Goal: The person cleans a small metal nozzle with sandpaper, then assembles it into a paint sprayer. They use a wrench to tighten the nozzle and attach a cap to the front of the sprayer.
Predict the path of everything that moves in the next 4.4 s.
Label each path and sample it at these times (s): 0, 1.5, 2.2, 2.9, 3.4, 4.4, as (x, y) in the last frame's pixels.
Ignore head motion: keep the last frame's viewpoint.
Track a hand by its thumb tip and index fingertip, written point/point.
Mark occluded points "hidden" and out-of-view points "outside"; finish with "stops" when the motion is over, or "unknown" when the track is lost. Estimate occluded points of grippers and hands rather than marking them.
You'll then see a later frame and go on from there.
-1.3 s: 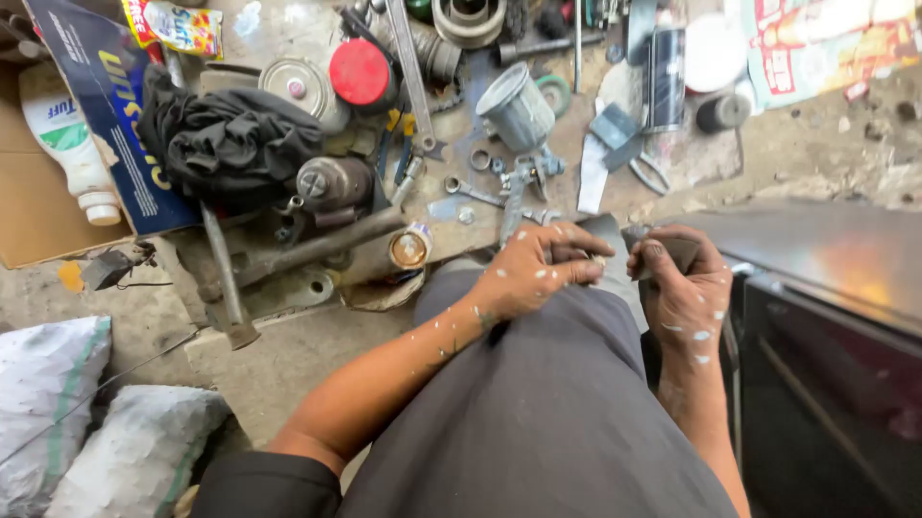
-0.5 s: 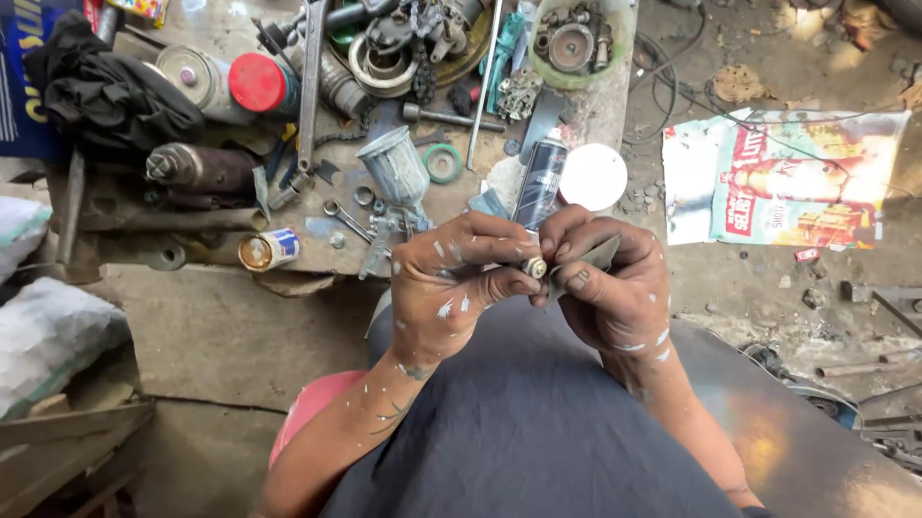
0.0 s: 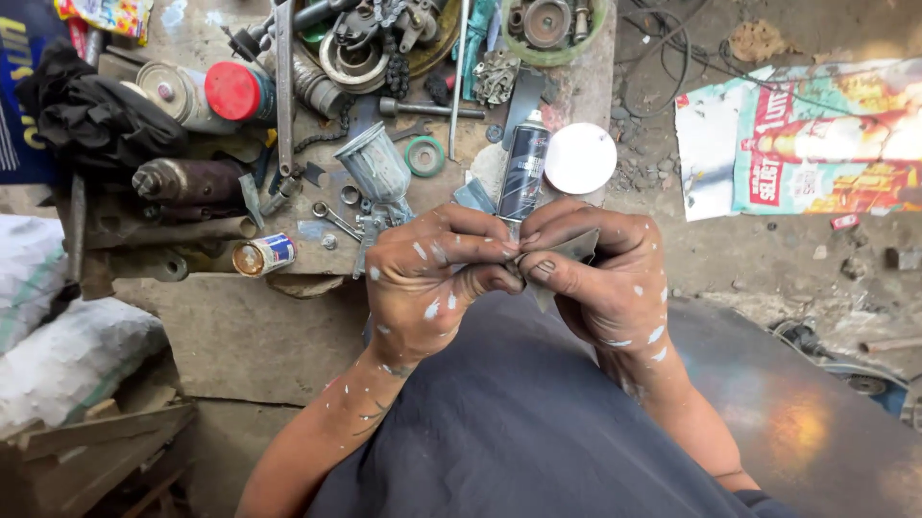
small metal nozzle: (514, 259) (494, 251) (499, 250) stops
piece of gray sandpaper: (568, 256) (563, 249) (548, 246) (553, 255) (562, 240) (558, 257)
left hand: (524, 278)/(520, 261) (495, 257)/(491, 236) (503, 263)/(486, 245) (504, 263)/(488, 251) stops
right hand: (533, 280)/(541, 261) (535, 259)/(539, 240) (514, 251)/(524, 233) (505, 265)/(521, 249) (522, 236)/(530, 221) (505, 265)/(522, 245)

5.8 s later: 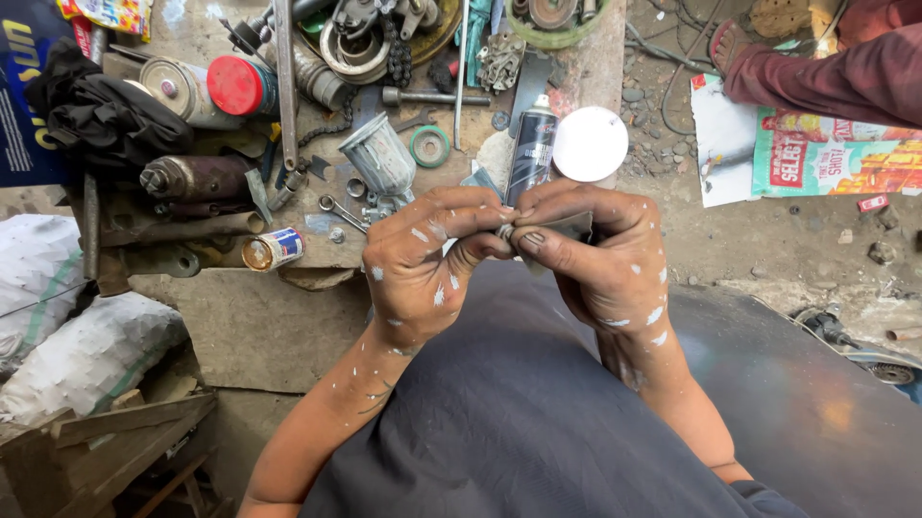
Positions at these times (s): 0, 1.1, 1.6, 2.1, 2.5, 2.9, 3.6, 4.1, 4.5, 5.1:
small metal nozzle: (506, 232) (515, 241) (505, 227) (501, 232) (498, 228) (498, 224) (506, 226) (325, 220) hidden hidden
piece of gray sandpaper: (562, 232) (571, 232) (562, 230) (576, 217) (577, 225) (576, 225) (544, 235) (479, 225) (375, 253) (0, 202)
left hand: (517, 230)/(515, 219) (520, 246)/(517, 224) (518, 243)/(506, 221) (505, 243)/(494, 221) (501, 237)/(490, 214) (504, 237)/(493, 211) (507, 230)/(505, 212) (309, 223)/(320, 205) (292, 365)/(307, 352) outside
right hand: (522, 241)/(532, 221) (532, 250)/(544, 230) (519, 239)/(534, 216) (548, 211)/(549, 195) (542, 221)/(547, 205) (537, 222)/(545, 205) (532, 228)/(542, 205) (531, 186)/(537, 145) (483, 226)/(455, 188) (462, 234)/(474, 214)

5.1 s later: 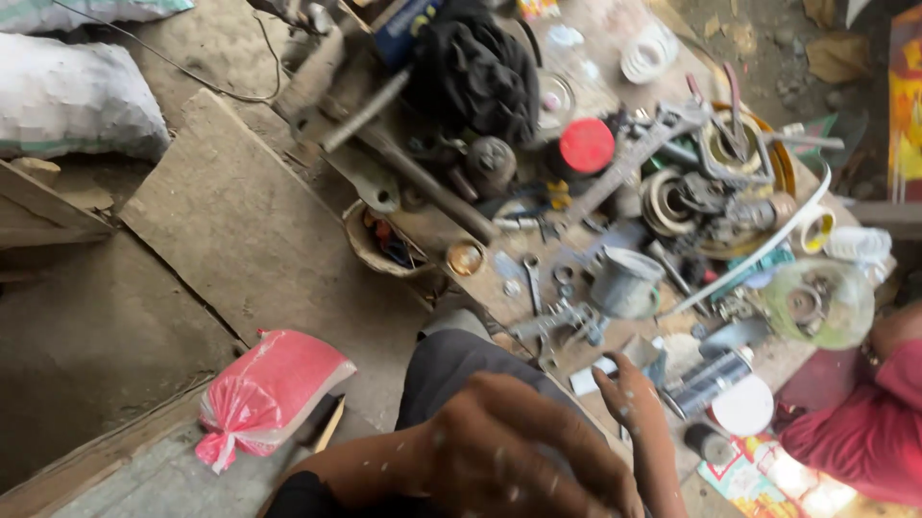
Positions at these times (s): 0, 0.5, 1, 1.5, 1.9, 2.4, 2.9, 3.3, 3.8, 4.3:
left hand: (575, 501)/outside (567, 305)/(575, 300) (545, 285)/(556, 266) (529, 250)/(536, 230) (525, 251)/(529, 232) (521, 244)/(529, 230) (524, 242)/(530, 231) (532, 252)/(540, 240) (538, 251)/(555, 240) (527, 236)/(552, 253)
right hand: (598, 372)/(607, 358) (618, 344)/(624, 296) (584, 323)/(592, 289) (535, 248)/(558, 233) (530, 255)/(553, 241) (529, 248)/(548, 237) (526, 249)/(548, 240) (533, 243)/(548, 233) (549, 254)/(544, 240) (544, 255)/(545, 237)

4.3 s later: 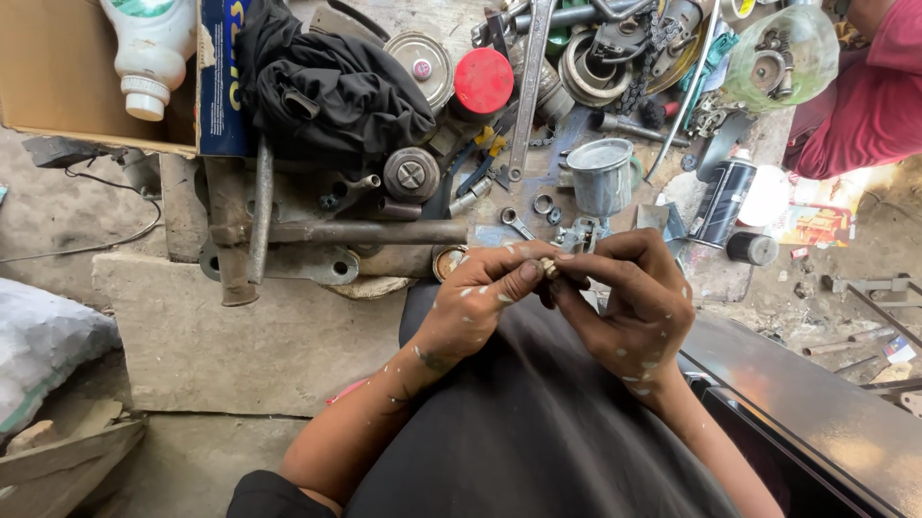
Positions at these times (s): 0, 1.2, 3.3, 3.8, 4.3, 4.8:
red bottle with gold top: hidden hidden (277, 203) (49, 116) outside (93, 137)
left hand: (535, 261)/(565, 264) (543, 257)/(564, 264) (283, 161)/(292, 179) (99, 93)/outside outside (35, 60)/(37, 35)
right hand: (558, 269)/(562, 260) (545, 273)/(558, 252) (667, 282)/(655, 281) (641, 304)/(629, 302) (641, 307)/(629, 305) (637, 311)/(627, 311)

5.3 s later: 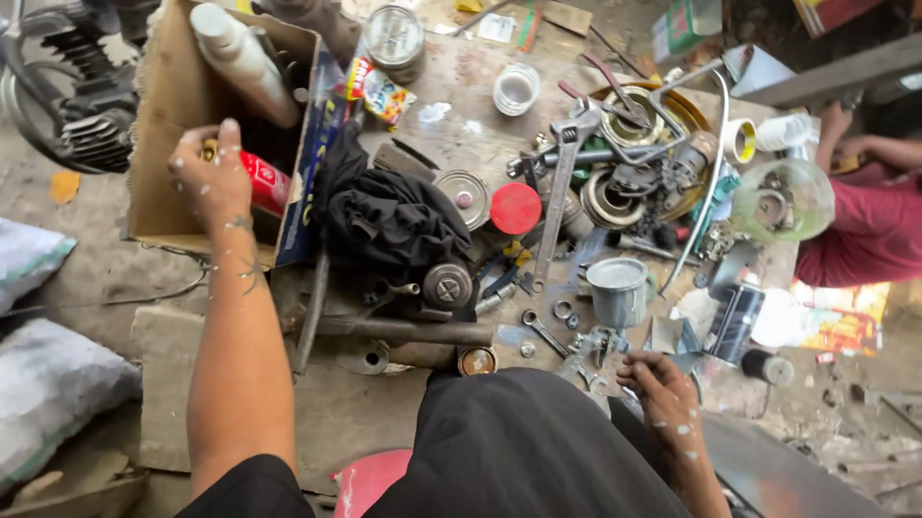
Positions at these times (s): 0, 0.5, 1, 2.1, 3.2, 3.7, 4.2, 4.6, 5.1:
small metal nozzle: hidden hidden hidden hidden (908, 466) (883, 466) (854, 467) (913, 490) (893, 468)
gray paint spray gun with cup: (609, 327) (609, 327) (609, 327) (609, 327) (609, 327) (617, 314) (742, 359) (789, 389) (792, 388)
red bottle with gold top: (252, 176) (214, 109) (201, 201) hidden hidden hidden hidden hidden hidden
left hand: (229, 128)/(223, 138) (208, 86)/(219, 74) (225, 156)/(181, 152) (745, 403)/(755, 399) (582, 327)/(564, 337) (611, 348)/(618, 318) (756, 417)/(762, 380) (815, 442)/(815, 408) (805, 439)/(805, 404)
right hand: (640, 365)/(632, 358) (659, 367)/(644, 360) (641, 371)/(639, 361) (766, 427)/(783, 423) (913, 471)/outside (819, 429)/(825, 414) (847, 476)/(860, 461) (904, 495)/(921, 487) (884, 473)/(905, 467)

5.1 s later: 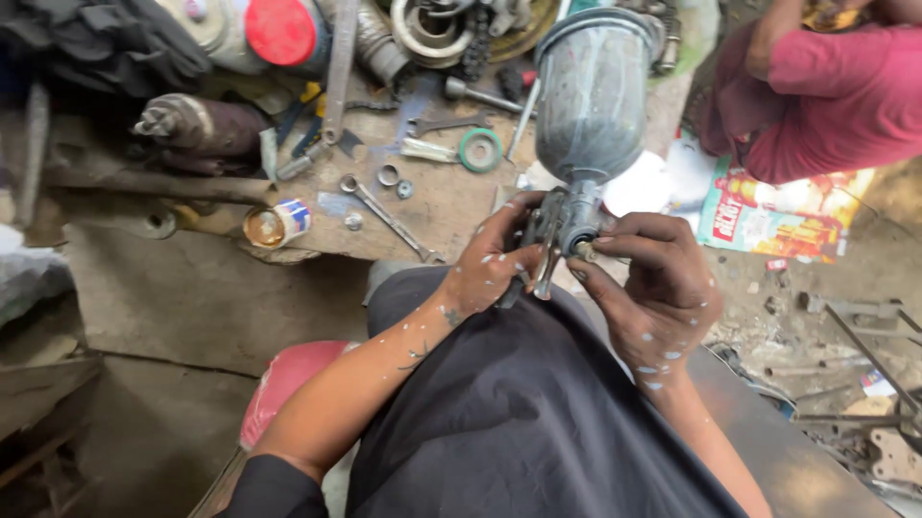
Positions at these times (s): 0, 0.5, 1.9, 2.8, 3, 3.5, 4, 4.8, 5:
small metal nozzle: (583, 250) (532, 231) (476, 262) (495, 255) (493, 261) (514, 242) (518, 233) (517, 238) (521, 242)
gray paint spray gun with cup: (583, 180) (543, 151) (462, 170) (462, 169) (461, 169) (450, 167) stops
left hand: (547, 249)/(552, 199) (505, 241)/(503, 177) (475, 301)/(456, 199) (487, 296)/(449, 195) (489, 291)/(451, 197) (475, 269)/(427, 193) (467, 259)/(416, 190) stops
right hand: (572, 262)/(601, 242) (532, 255)/(544, 217) (480, 273)/(487, 249) (501, 280)/(509, 249) (498, 281)/(506, 252) (531, 261)/(525, 237) (530, 250)/(537, 221) (500, 239)/(558, 270) (524, 250)/(536, 228)

